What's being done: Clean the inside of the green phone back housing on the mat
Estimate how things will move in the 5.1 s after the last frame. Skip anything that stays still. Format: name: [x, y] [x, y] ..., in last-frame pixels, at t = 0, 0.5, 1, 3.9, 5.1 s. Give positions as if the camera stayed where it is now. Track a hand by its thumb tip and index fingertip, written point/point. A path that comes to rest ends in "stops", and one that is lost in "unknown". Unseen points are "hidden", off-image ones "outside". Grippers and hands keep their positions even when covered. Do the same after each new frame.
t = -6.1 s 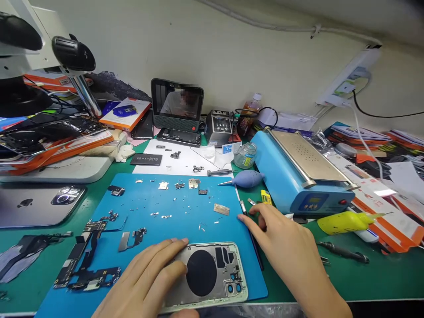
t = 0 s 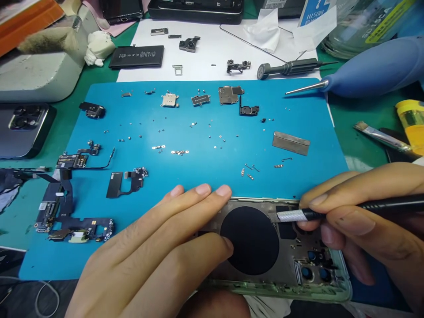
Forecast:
black-handled scraper knife: hidden hidden [378, 207] [395, 204] hidden
left hand: [204, 276]/[227, 234] [227, 292]/[229, 235] [222, 289]/[226, 236] [217, 279]/[225, 237] [237, 289]/[228, 238]

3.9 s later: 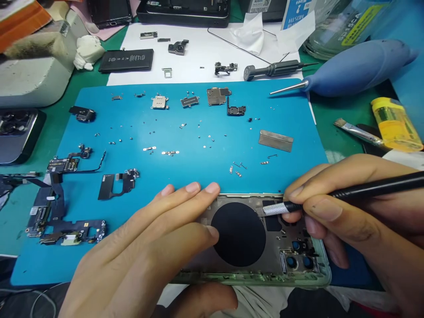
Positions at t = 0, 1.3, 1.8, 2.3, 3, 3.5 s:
black-handled scraper knife: [361, 192] hidden [401, 187] [380, 233] [348, 301] [339, 285]
left hand: [208, 272]/[215, 232] [225, 278]/[216, 232] [225, 274]/[213, 225] [239, 290]/[214, 226] [231, 275]/[215, 226] [227, 274]/[217, 223]

